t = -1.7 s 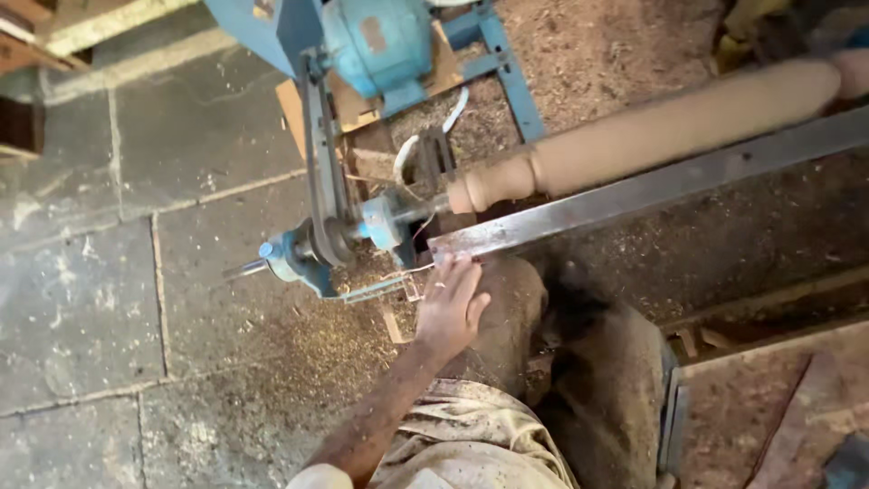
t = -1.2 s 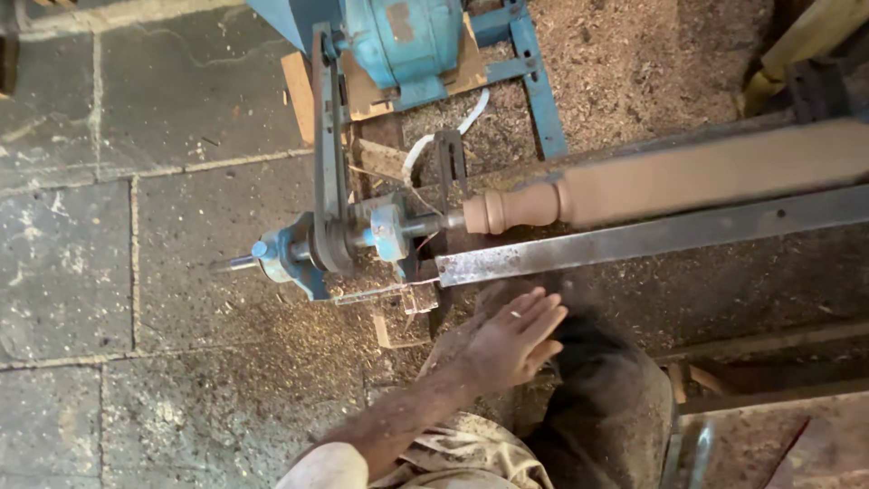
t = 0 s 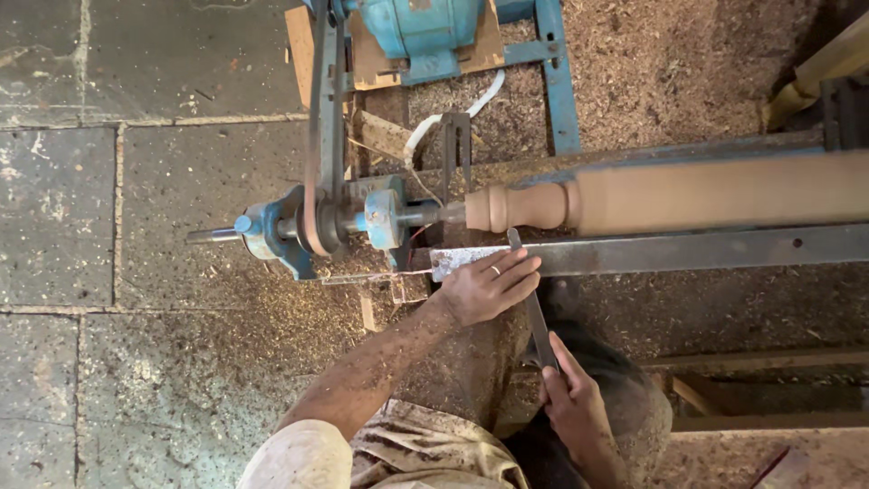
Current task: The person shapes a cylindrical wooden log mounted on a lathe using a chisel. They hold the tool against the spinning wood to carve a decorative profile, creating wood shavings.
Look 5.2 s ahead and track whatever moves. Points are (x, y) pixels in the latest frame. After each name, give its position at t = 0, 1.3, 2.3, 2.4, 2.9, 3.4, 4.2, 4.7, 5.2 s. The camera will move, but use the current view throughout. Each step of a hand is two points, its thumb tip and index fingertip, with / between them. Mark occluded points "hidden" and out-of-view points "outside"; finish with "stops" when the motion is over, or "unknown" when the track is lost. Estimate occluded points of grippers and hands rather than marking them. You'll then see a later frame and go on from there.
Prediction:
flat metal chisel: (535, 310) (529, 313) (519, 320) (517, 320) (526, 319) (535, 321) (536, 321) (543, 317) (550, 314)
left hand: (516, 292)/(533, 276) (510, 294)/(532, 275) (517, 292)/(531, 277) (516, 293)/(531, 277) (519, 292)/(549, 278) (526, 291)/(549, 279) (526, 292)/(551, 279) (531, 287)/(551, 275) (531, 286)/(551, 271)
right hand: (545, 371)/(550, 336) (531, 367)/(540, 333) (509, 365)/(522, 334) (506, 365)/(520, 333) (509, 369)/(525, 338) (526, 376)/(540, 342) (526, 376)/(537, 342) (545, 376)/(553, 343) (557, 373)/(563, 339)

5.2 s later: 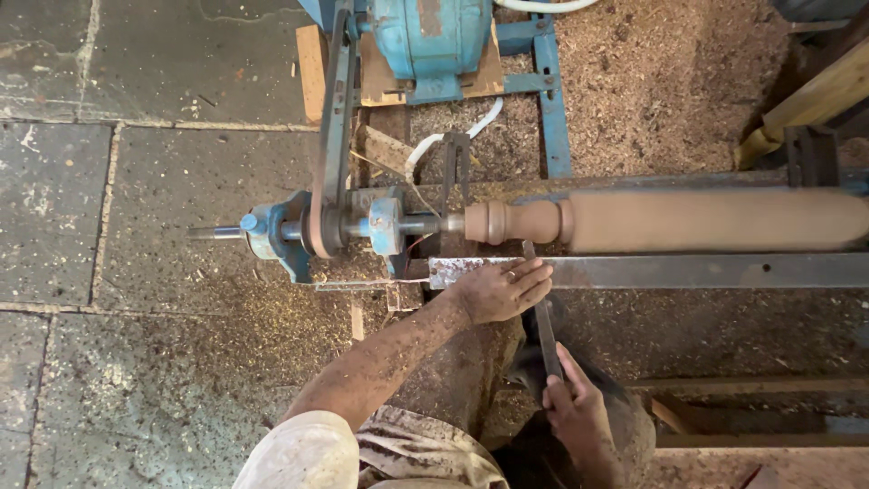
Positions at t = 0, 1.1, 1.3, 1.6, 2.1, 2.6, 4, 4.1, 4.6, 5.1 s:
flat metal chisel: (545, 322) (549, 315) (549, 312) (553, 311) (564, 304) (565, 314) (495, 323) stops
left hand: (527, 295)/(547, 280) (525, 295)/(547, 276) (523, 296)/(544, 274) (523, 295)/(544, 273) (525, 293)/(546, 269) (510, 286)/(536, 274) (483, 295)/(505, 278) stops
right hand: (550, 379)/(555, 348) (565, 371)/(569, 338) (569, 369)/(573, 335) (575, 364)/(577, 330) (598, 350)/(593, 318) (595, 354)/(585, 326) (490, 374)/(505, 344) (491, 374)/(506, 343) (495, 372)/(508, 341) (500, 371)/(513, 337)

